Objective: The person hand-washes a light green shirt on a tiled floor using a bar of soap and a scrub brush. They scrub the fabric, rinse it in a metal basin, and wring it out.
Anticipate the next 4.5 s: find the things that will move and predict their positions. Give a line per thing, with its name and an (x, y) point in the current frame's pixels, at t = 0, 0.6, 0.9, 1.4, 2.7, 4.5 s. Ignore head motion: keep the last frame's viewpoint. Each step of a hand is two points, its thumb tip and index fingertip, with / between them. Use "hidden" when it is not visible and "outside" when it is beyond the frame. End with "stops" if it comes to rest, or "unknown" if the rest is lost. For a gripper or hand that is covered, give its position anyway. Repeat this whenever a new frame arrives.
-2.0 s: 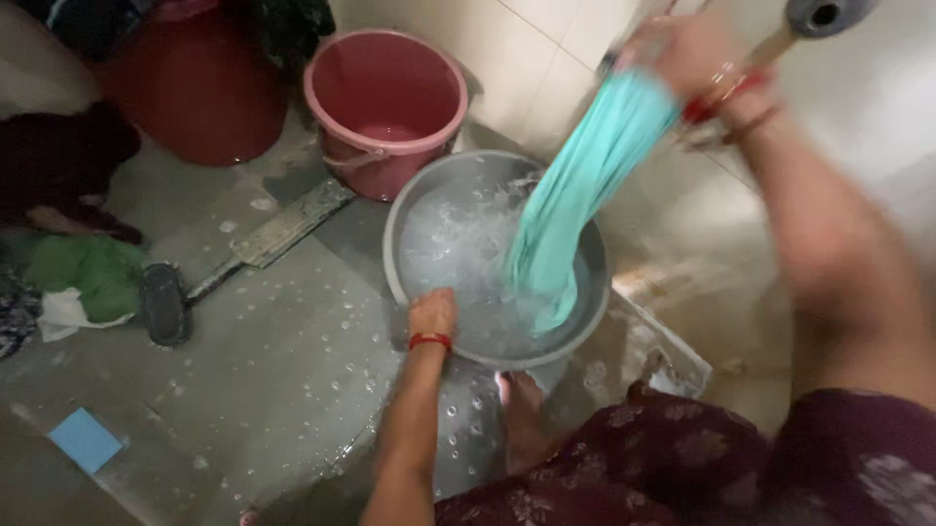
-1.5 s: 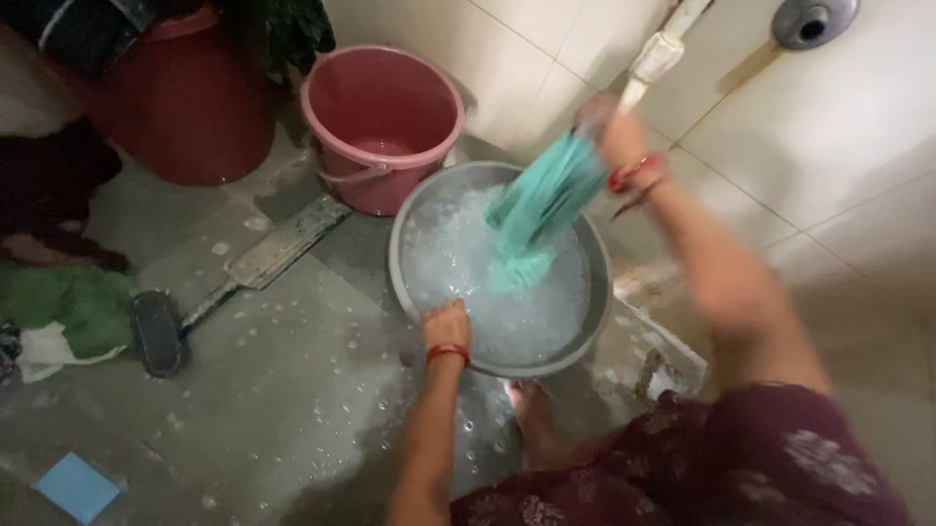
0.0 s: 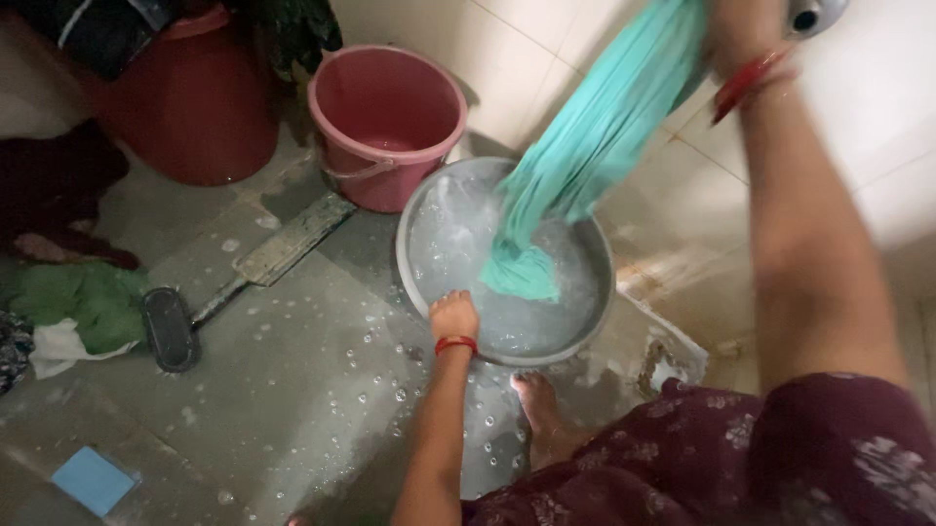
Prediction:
mint green cloth: (592, 139) (495, 248) (518, 299) (521, 300) (495, 289) (495, 255)
left hand: (464, 299)/(465, 300) (465, 295)/(466, 293) (465, 295)/(466, 294) (462, 295)/(462, 296) (501, 240)/(497, 222) (442, 243)/(438, 222)
right hand: (654, 22)/(651, 26) (481, 334)/(467, 318) (530, 313)/(516, 309) (518, 303)/(521, 289) (495, 273)/(492, 262) (548, 221)/(551, 210)

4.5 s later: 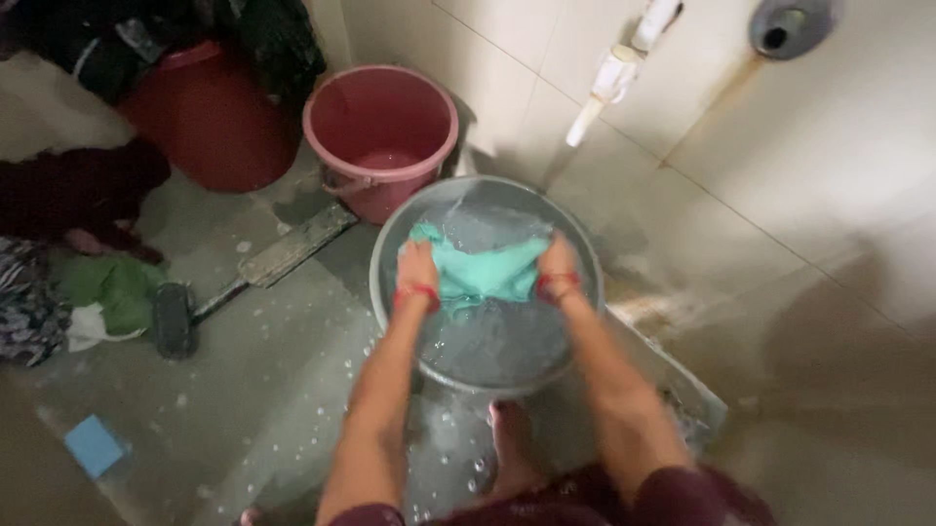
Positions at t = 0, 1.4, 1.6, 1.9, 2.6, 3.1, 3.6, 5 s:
mint green cloth: (483, 272) (472, 262) (512, 267) (562, 154) (497, 272) (497, 240) (492, 291) (385, 130)
left hand: (429, 255)/(428, 233) (461, 329)/(460, 333) (463, 329)/(461, 323) (467, 336)/(464, 339) (467, 321)/(465, 321) (500, 316)/(445, 273) (487, 244)/(477, 225) (295, 420)/(286, 414)
right hand: (542, 242)/(548, 231) (478, 338)/(486, 329) (526, 254)/(531, 246) (586, 31)/(622, 19) (449, 315)/(451, 302) (515, 189)/(511, 186) (516, 281)/(528, 275) (446, 361)/(456, 343)

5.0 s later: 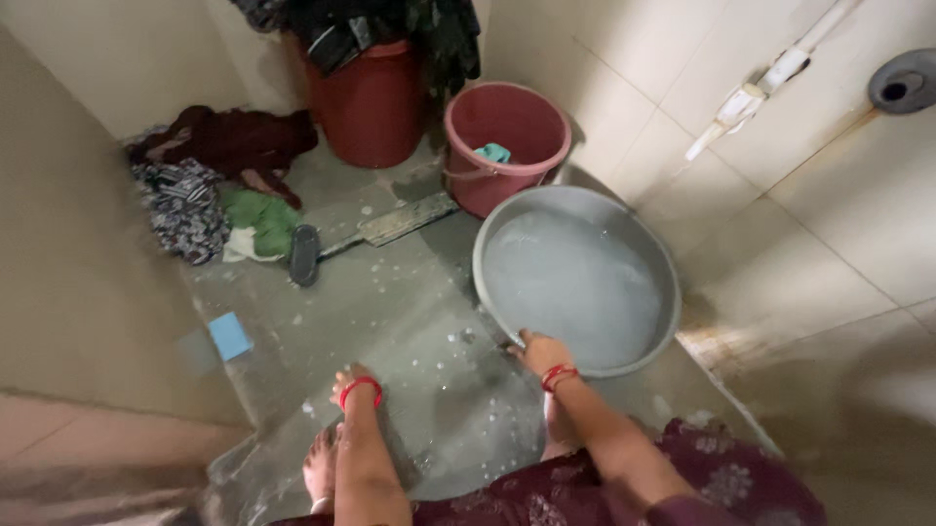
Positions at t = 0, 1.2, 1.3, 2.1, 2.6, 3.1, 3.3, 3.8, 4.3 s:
dark scrub brush with green and white bristles: (304, 254) (304, 254) (304, 254) (304, 254) (304, 254) (297, 238) (316, 245) (387, 268) (387, 268)
left hand: (368, 372)/(359, 366) (394, 294)/(394, 300) (375, 311)/(375, 318) (364, 352)/(363, 355) (324, 289)/(297, 282) (327, 241)/(331, 233) (367, 260)/(365, 247) (340, 254)/(327, 241) (283, 251)/(287, 243)
right hand: (511, 347)/(522, 335) (561, 198)/(567, 184) (673, 128)/(713, 114) (615, 153)/(661, 134) (479, 275)/(496, 234) (480, 282)/(497, 238) stops

